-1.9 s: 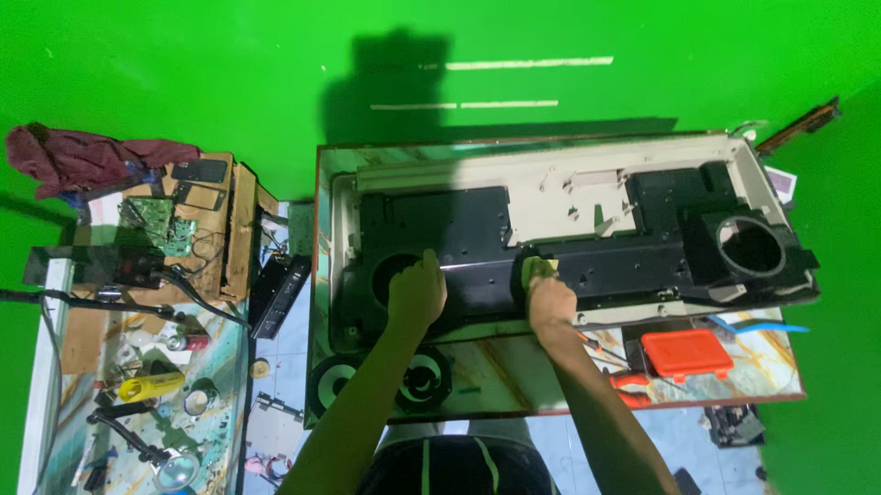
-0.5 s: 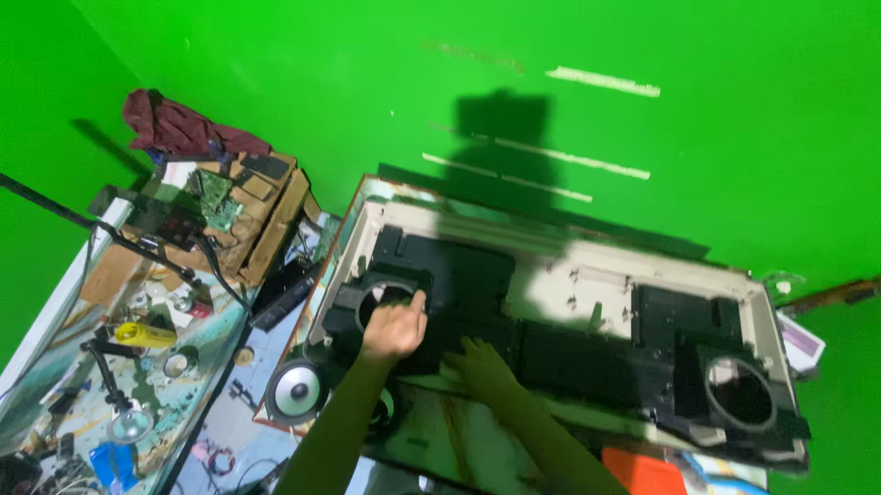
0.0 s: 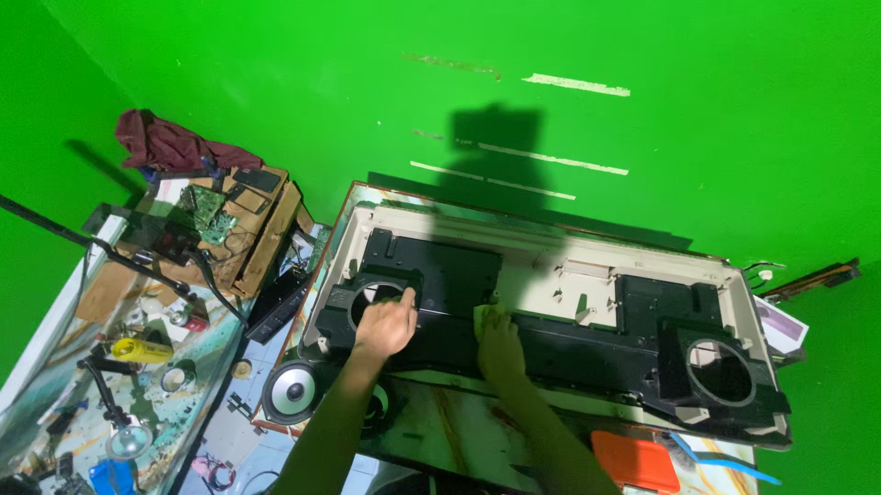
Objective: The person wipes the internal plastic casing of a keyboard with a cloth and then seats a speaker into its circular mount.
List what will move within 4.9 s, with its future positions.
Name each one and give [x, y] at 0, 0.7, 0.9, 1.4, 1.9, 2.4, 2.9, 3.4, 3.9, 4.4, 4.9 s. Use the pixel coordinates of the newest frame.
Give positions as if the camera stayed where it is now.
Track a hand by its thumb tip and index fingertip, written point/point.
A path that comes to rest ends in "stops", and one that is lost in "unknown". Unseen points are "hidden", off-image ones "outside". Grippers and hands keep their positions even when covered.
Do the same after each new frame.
yellow sponge cloth: [486, 319] [456, 345] [446, 374] [439, 412] [448, 459] [482, 435] [462, 410] [467, 421] stops
left hand: [411, 310]/[407, 301] [419, 313]/[417, 299] [441, 364]/[438, 329] [406, 397]/[419, 378] [415, 432]/[423, 427] [458, 448]/[464, 415] [447, 444]/[451, 406] [428, 460]/[421, 474] outside [315, 477]/[320, 467] [290, 408]/[293, 375]
right hand: [488, 340]/[493, 313] [474, 362]/[474, 342] [472, 387]/[470, 367] [470, 453]/[489, 424] [461, 483]/[481, 477] [489, 471]/[499, 457] [469, 437]/[472, 421] [502, 474]/[504, 464] [484, 486]/[482, 490] [404, 465]/[413, 465] [363, 405]/[376, 375]

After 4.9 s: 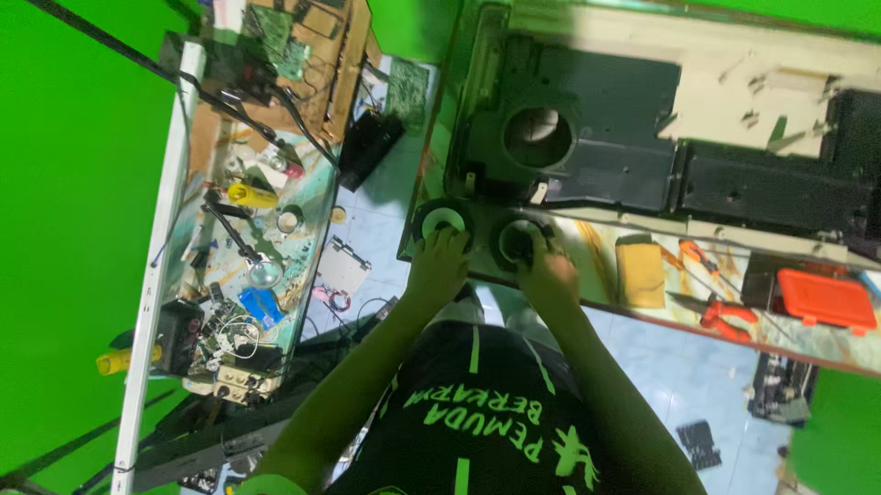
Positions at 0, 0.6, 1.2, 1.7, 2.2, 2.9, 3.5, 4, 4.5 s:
round black and silver speaker: [522, 241] [522, 241] [522, 241] [522, 241] [522, 241] [522, 241] [532, 242] [538, 252] [538, 254]
small black round tweeter: [520, 242] [530, 242] [534, 237] [546, 239] [560, 235] [578, 259] [586, 256] hidden hidden
left hand: [466, 264]/[466, 233] [471, 256]/[471, 227] [512, 226]/[519, 218] [526, 231]/[535, 225] [538, 242]/[547, 219] [517, 276]/[532, 262] [506, 274]/[530, 254] [530, 233]/[539, 218] [537, 238]/[541, 219]
right hand: [523, 261]/[536, 233] [506, 267]/[523, 245] [559, 238]/[548, 229] [582, 239]/[564, 239] [586, 256]/[586, 232] [597, 271]/[603, 263] [541, 277]/[539, 253] [552, 248]/[554, 239] [562, 255]/[565, 234]

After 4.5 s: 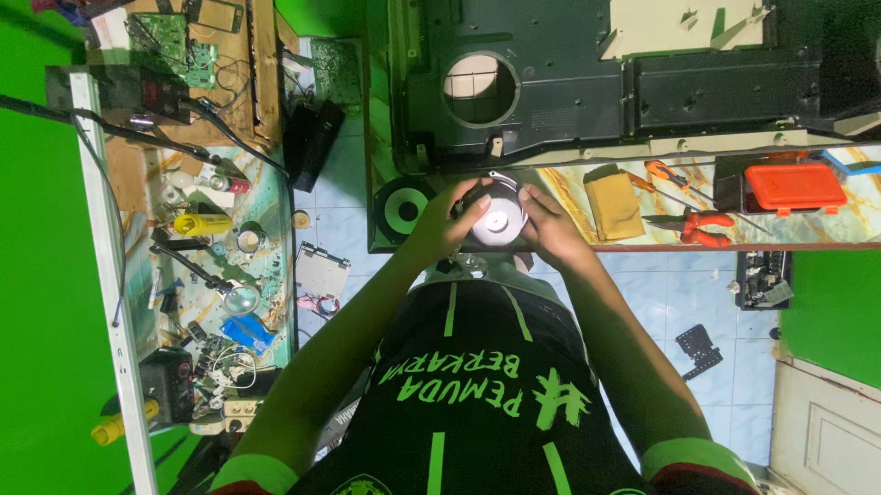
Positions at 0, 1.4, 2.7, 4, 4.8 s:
round black and silver speaker: [496, 214] [487, 228] [488, 233] [489, 234] [491, 226]
small black round tweeter: hidden [579, 205] [497, 232] stops
left hand: [486, 203]/[488, 179] [493, 232]/[474, 198] [487, 224]/[480, 201] [490, 225]/[483, 202] [488, 225]/[476, 197]
right hand: [522, 208]/[521, 185] [570, 204]/[573, 192] [505, 221]/[499, 208] [500, 218]/[501, 203] [519, 215]/[509, 194]

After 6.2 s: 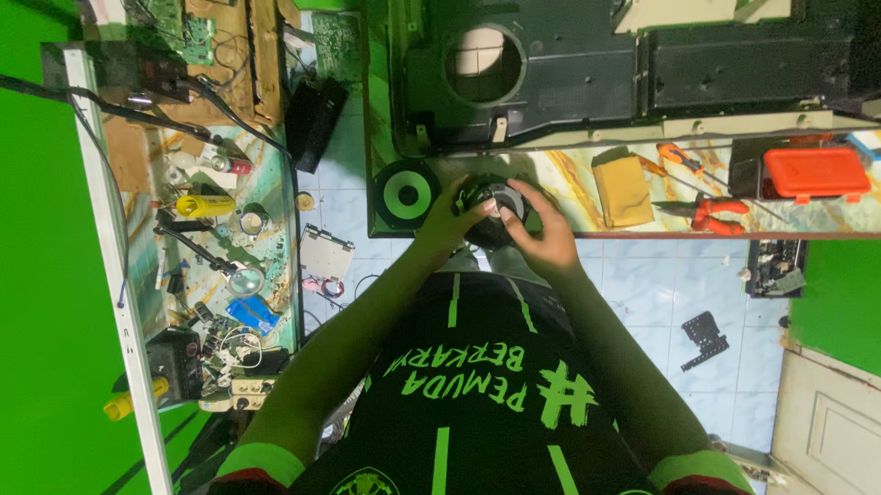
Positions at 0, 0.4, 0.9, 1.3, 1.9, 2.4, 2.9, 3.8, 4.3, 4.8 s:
round black and silver speaker: [493, 212] [491, 218] [492, 212] [493, 211] [514, 212] [537, 236] [545, 263] [535, 255] [544, 246] [542, 236]
small black round tweeter: [501, 208] [494, 211] [597, 188] [554, 187] [537, 192] stops
left hand: [487, 207]/[476, 182] [465, 183]/[477, 199] [456, 185]/[463, 189] [458, 184]/[468, 190] [486, 193]/[491, 198] [497, 215]/[493, 212] [506, 225]/[489, 188] [518, 222]/[516, 200] [507, 207]/[507, 186] [511, 207]/[506, 191]
right hand: [505, 214]/[511, 183] [498, 202]/[503, 186] [582, 181]/[585, 174] [557, 198]/[566, 183] [527, 214]/[537, 193] [547, 240]/[551, 216] [551, 265]/[554, 238] [538, 256]/[541, 228] [546, 244]/[547, 216] [544, 233]/[543, 208]

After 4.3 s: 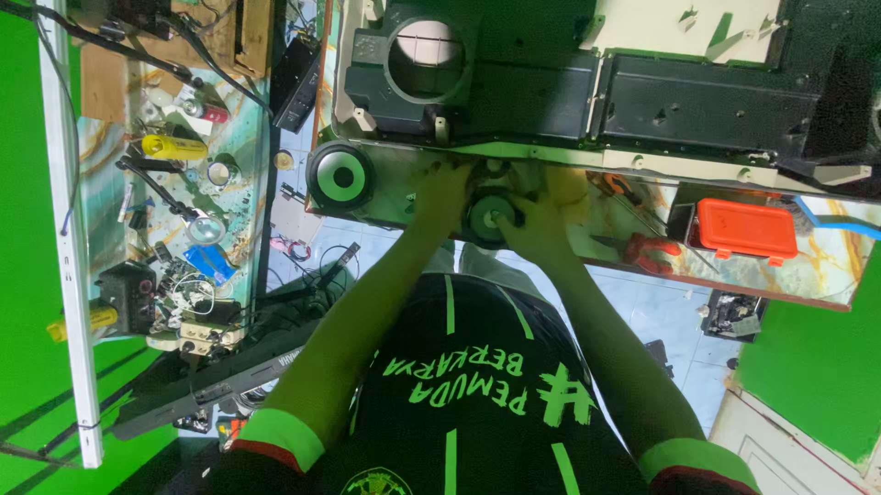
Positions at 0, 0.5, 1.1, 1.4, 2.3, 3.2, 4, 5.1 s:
round black and silver speaker: [491, 217] [491, 207] [455, 175] [520, 174] stops
round black and silver speaker: [341, 176] [341, 176] [341, 176] [340, 140] [381, 181] [392, 192] [408, 166] [345, 163]
white speaker cable: hidden hidden hidden hidden [506, 213] [506, 213] [506, 213] [471, 216]
left hand: [470, 181]/[474, 160] [469, 177]/[467, 161] [355, 165]/[353, 139] [352, 151]/[346, 147] [372, 193]/[368, 194] [374, 190]/[390, 184] [397, 162]/[406, 156] [458, 231]/[471, 228]
right hand: [497, 219]/[504, 193] [496, 208]/[501, 185] [470, 168]/[476, 148] [439, 172]/[449, 173] [438, 201]/[420, 204] [421, 230]/[442, 182] [433, 192]/[456, 162] [513, 196]/[543, 168]

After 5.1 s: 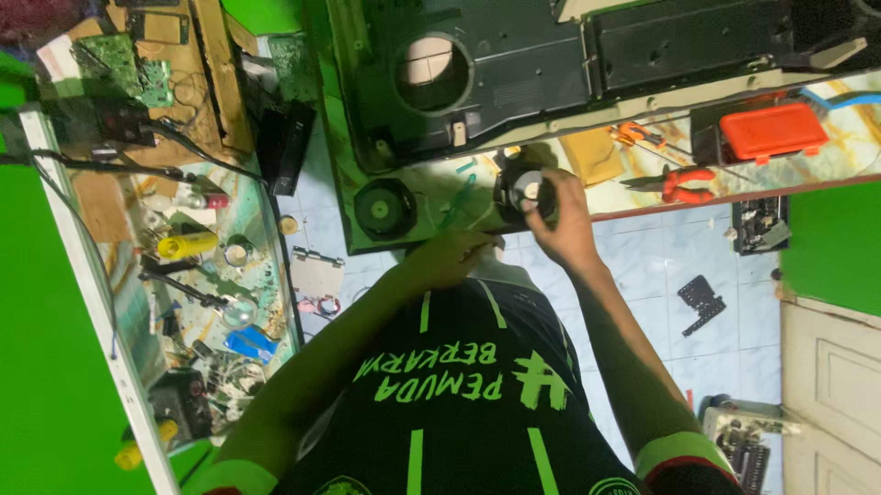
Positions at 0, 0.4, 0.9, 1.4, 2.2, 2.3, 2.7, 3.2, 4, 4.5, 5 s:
round black and silver speaker: [529, 191] [505, 211] [506, 242] [523, 239] [520, 236] [523, 236] [515, 236] stops
white speaker cable: [480, 227] [445, 231] [439, 208] [449, 206] [448, 221] [453, 225] [432, 238] [461, 220] [471, 200] [457, 231] [459, 230]
left hand: [483, 254]/[494, 247] [485, 246]/[472, 210] [490, 235]/[475, 210] [496, 222]/[486, 205] [482, 242]/[471, 217] [488, 251]/[477, 231] [440, 261]/[420, 254] [455, 247]/[459, 240] [433, 230]/[441, 228] [433, 225]/[456, 229] [444, 238]/[446, 229]
right hand: [526, 204]/[547, 170] [495, 231]/[505, 176] [533, 190]/[504, 200] [551, 188]/[511, 202] [521, 244]/[524, 192] [520, 241]/[524, 191] [532, 246]/[531, 230] [461, 244]/[458, 220] [487, 218]/[482, 230] [452, 265]/[443, 241] [463, 273]/[461, 270]

